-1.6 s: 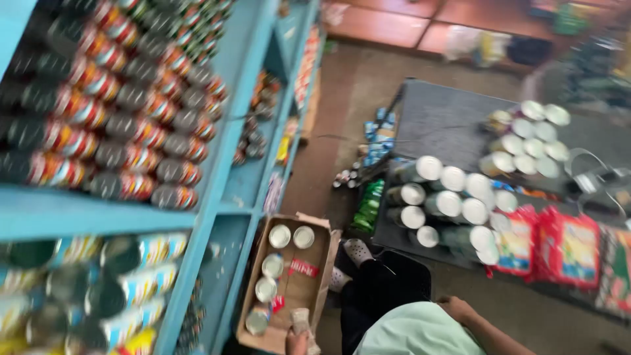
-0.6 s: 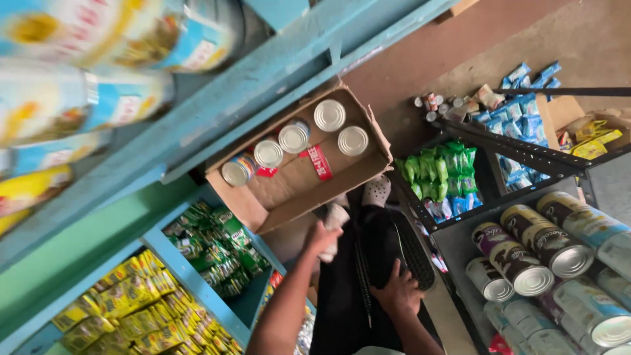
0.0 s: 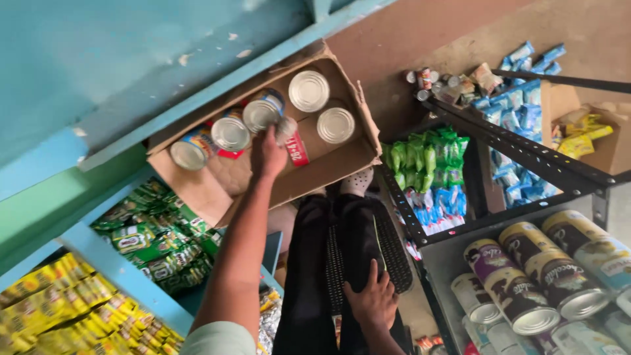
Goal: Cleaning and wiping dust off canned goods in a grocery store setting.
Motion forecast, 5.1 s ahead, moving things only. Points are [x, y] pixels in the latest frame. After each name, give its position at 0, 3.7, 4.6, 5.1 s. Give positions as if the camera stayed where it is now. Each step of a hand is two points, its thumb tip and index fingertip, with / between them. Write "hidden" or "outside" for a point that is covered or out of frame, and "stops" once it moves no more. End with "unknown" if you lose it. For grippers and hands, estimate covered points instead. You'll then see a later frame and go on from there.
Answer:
beige cleaning cloth: [284, 129] outside outside outside
large can with blue and yellow label: [309, 91] [486, 297] outside outside
left hand: [280, 142]/[276, 127] outside outside outside
right hand: [345, 286]/[377, 262] outside outside outside

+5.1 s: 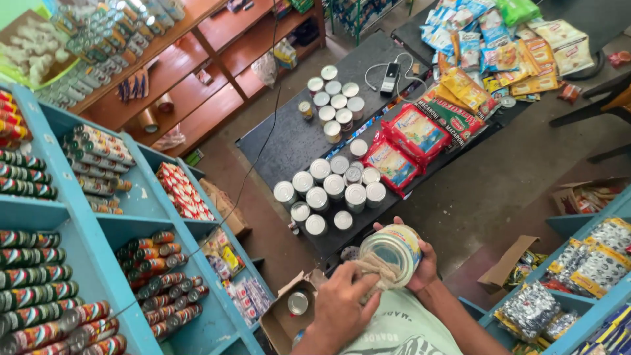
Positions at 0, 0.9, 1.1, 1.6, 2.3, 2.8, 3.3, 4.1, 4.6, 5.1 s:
beige cleaning cloth: [372, 275] [383, 275] [363, 267] [363, 269] [363, 250] [352, 235] [377, 245] [376, 238] [365, 247] [358, 245]
left hand: [377, 293]/[378, 278] [388, 294]/[388, 280] [373, 279]/[370, 265] [364, 285]/[365, 270] [376, 275]/[369, 251] [349, 242]/[348, 225] [394, 274]/[373, 231] [371, 265]/[368, 243] [366, 262]/[356, 244] [365, 263]/[357, 244]
right hand: [421, 244]/[396, 220] [426, 240]/[398, 218] [413, 246]/[385, 223] [409, 237]/[387, 220] [393, 240]/[369, 230] [396, 239]/[375, 226] [400, 231]/[376, 218] [415, 239]/[396, 222] stops

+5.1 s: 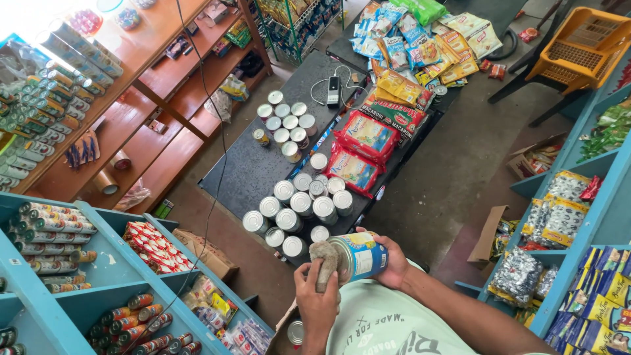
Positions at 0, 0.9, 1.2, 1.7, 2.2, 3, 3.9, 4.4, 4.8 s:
beige cleaning cloth: [324, 261] [332, 268] [361, 283] [355, 273] [333, 281] [320, 299] [316, 306] stops
large can with blue and yellow label: [357, 257] [362, 261] [362, 256] [363, 259] [361, 266] [350, 284] [351, 300] stops
left hand: [335, 277]/[323, 261] [342, 292]/[337, 270] [367, 308]/[371, 289] [365, 302]/[365, 278] [339, 307]/[339, 287] [329, 321]/[324, 300] [318, 329]/[317, 309] [319, 327]/[319, 309] [321, 328]/[322, 308]
right hand: [375, 239]/[358, 229] [376, 238]/[355, 231] [379, 236]/[356, 230] [374, 239]/[352, 236] [377, 241]/[355, 233] [367, 259]/[345, 252] [375, 285]/[356, 271] [374, 289]/[357, 273] [377, 291]/[358, 274]

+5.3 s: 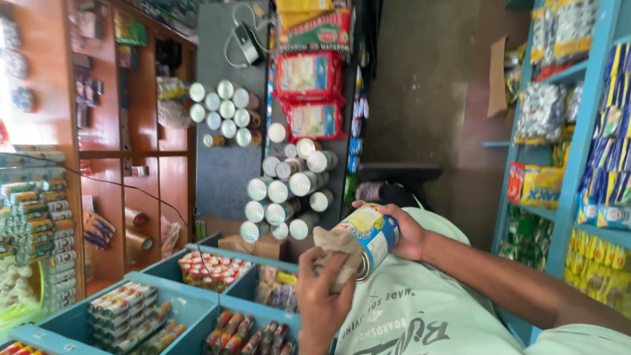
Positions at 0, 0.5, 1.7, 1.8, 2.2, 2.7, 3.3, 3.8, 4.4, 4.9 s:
beige cleaning cloth: [338, 250] [319, 273] [335, 291] [321, 291] [311, 284] [325, 279] [282, 306] [297, 276] [292, 285] [314, 283]
large can with blue and yellow label: [366, 240] [361, 247] [343, 245] [343, 250] [346, 246] [347, 243] [344, 236] [336, 231] [335, 241] [334, 231]
left hand: [353, 278]/[346, 254] [331, 297]/[324, 276] [356, 320]/[346, 301] [337, 313]/[328, 300] [329, 306]/[304, 281] [350, 294]/[330, 278] [282, 309]/[262, 295] [327, 286]/[296, 271] [305, 293]/[286, 283] [334, 293]/[316, 281]
right hand: [381, 212]/[355, 205] [378, 216]/[350, 207] [346, 218]/[323, 220] [347, 219]/[324, 220] [348, 216]/[327, 219] [347, 217]/[329, 218] [345, 206]/[323, 214] [331, 207]/[312, 215] [332, 212]/[313, 218] [333, 206]/[314, 213]

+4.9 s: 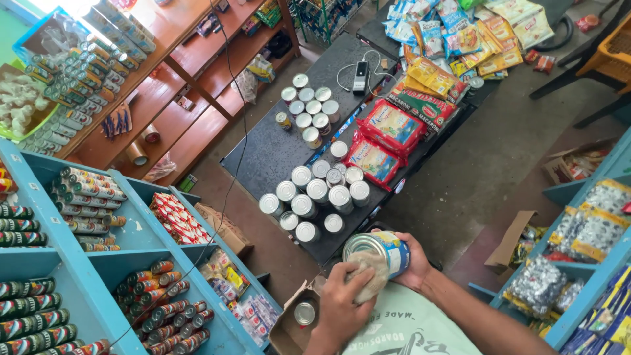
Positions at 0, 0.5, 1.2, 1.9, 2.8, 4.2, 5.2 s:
beige cleaning cloth: [367, 273] [278, 264] [289, 262] [360, 259] [369, 253] [363, 256] [320, 269]
large can with blue and yellow label: [381, 255] [383, 253] [379, 255] [389, 261] [381, 259] [382, 255] [380, 270]
left hand: [374, 294]/[373, 273] [255, 265]/[273, 250] [291, 257]/[280, 252] [378, 286]/[362, 248] [384, 279]/[374, 244] [364, 280]/[367, 255] [312, 276]/[310, 256]

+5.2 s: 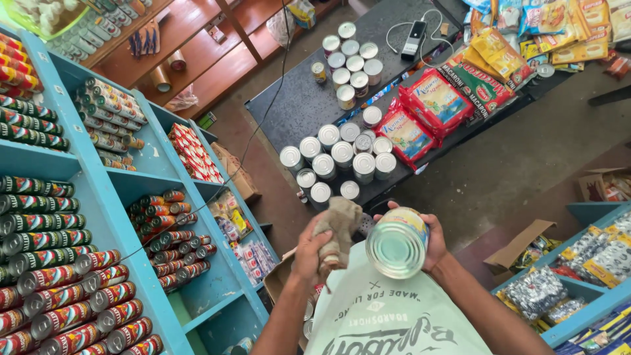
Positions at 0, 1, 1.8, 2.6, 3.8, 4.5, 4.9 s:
beige cleaning cloth: [339, 228] [333, 206] [350, 210] [394, 238] [365, 228] [366, 224] [369, 238]
large can with blue and yellow label: [398, 243] [351, 238] [381, 233] [397, 234] [388, 246] [389, 245] [387, 240]
left hand: [329, 233]/[331, 213] [324, 227]/[351, 222] [362, 236]/[348, 199] [393, 256]/[394, 238] [365, 240]/[360, 224] [367, 246]/[360, 219] [366, 260]/[370, 234]
right hand: [426, 215]/[391, 200] [383, 211]/[375, 193] [392, 227]/[372, 221] [396, 267]/[399, 211] [391, 216]/[367, 220] [389, 211]/[370, 222] [394, 207]/[371, 214]

